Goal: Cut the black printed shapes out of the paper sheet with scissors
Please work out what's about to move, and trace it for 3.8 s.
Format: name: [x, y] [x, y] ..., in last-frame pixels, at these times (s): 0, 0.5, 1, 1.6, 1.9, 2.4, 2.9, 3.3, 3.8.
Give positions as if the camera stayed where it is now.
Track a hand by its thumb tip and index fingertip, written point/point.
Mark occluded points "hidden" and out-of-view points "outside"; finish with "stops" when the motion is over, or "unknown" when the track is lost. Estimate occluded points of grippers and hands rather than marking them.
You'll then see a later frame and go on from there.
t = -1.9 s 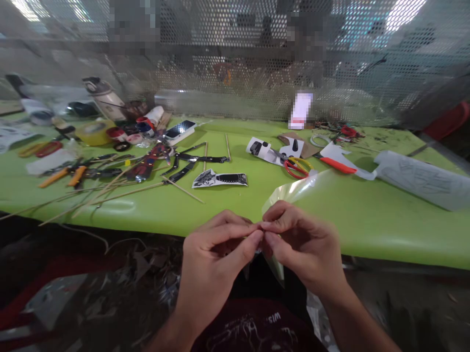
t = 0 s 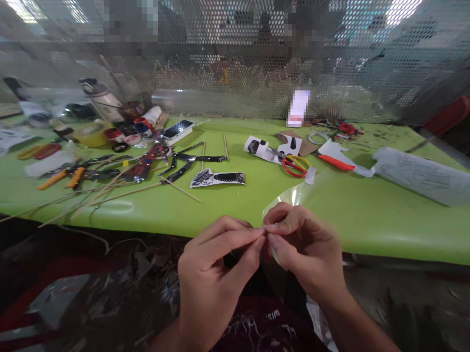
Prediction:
right hand: [269, 235]/[278, 244] [267, 234]/[275, 241] [268, 237]/[279, 244] [269, 238]/[280, 248] [266, 236]/[277, 247] [270, 235]/[281, 244] [269, 233]/[278, 236] [264, 238]/[275, 233] [268, 240]/[278, 243]

